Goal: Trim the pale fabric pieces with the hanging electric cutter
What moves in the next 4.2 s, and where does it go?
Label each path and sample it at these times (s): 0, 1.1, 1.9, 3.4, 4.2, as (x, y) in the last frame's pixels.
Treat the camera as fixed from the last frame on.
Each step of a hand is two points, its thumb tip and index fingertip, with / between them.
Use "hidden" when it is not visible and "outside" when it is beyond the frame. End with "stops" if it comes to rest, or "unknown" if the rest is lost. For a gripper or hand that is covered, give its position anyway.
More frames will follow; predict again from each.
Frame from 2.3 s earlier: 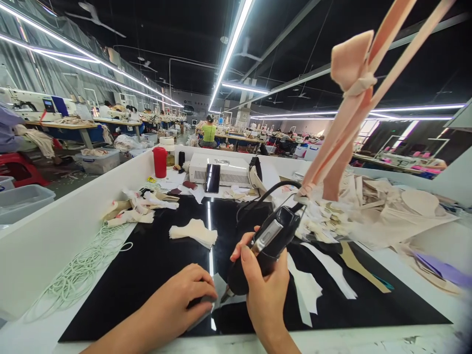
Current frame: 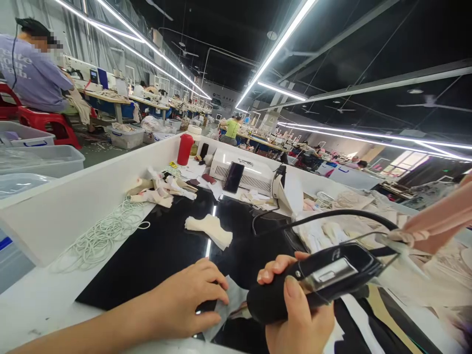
black electric cutter: (310, 282) (309, 291) (338, 274) (365, 249) (422, 278)
sheer pale fabric piece: (230, 300) (228, 301) (237, 293) (229, 297) (214, 255)
left hand: (215, 321)/(231, 311) (215, 323)/(231, 312) (217, 327)/(242, 321) (219, 285)/(224, 278) (212, 251)/(214, 241)
right hand: (287, 268)/(297, 259) (281, 277)/(288, 264) (300, 257)/(312, 255) (330, 254)/(331, 236) (232, 254)/(231, 260)

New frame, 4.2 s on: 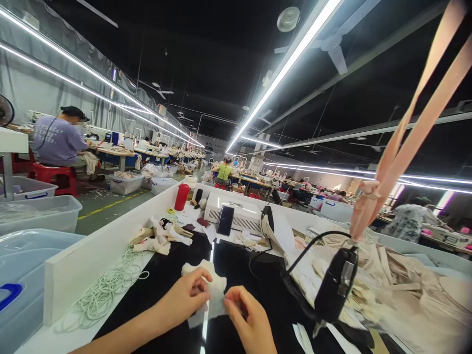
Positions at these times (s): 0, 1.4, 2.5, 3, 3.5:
left hand: (208, 296)/(210, 286) (220, 311)/(231, 319) outside outside outside
right hand: (227, 298)/(226, 306) outside outside outside unknown

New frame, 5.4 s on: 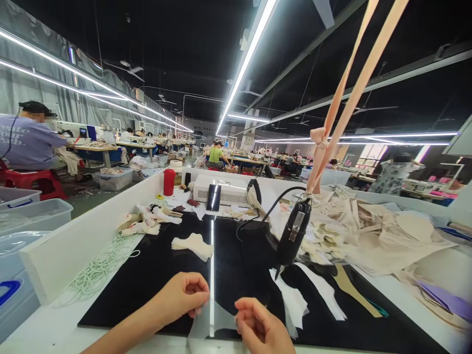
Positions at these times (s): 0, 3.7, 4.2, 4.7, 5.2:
sheer pale fabric piece: (212, 319) (210, 297) stops
right hand: (235, 319)/(234, 311) (354, 319)/(335, 310) (349, 314)/(334, 310) (344, 323)/(343, 334) (349, 327)/(342, 335)

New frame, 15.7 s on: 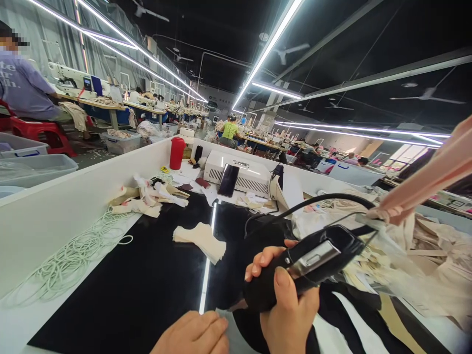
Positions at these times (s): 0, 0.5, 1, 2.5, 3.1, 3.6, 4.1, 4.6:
black electric cutter: (304, 265) (294, 268) (308, 269) outside hidden (248, 315) (233, 320) hidden
sheer pale fabric piece: hidden hidden (237, 338) (235, 340) (221, 331) (203, 338) (200, 345) (206, 341)
right hand: (277, 263)/(287, 248) (269, 262)/(278, 246) (281, 261)/(291, 249) (358, 334)/(351, 304) (297, 307)/(302, 282) (235, 278)/(248, 259) (233, 281)/(243, 263) (235, 288)/(247, 268)

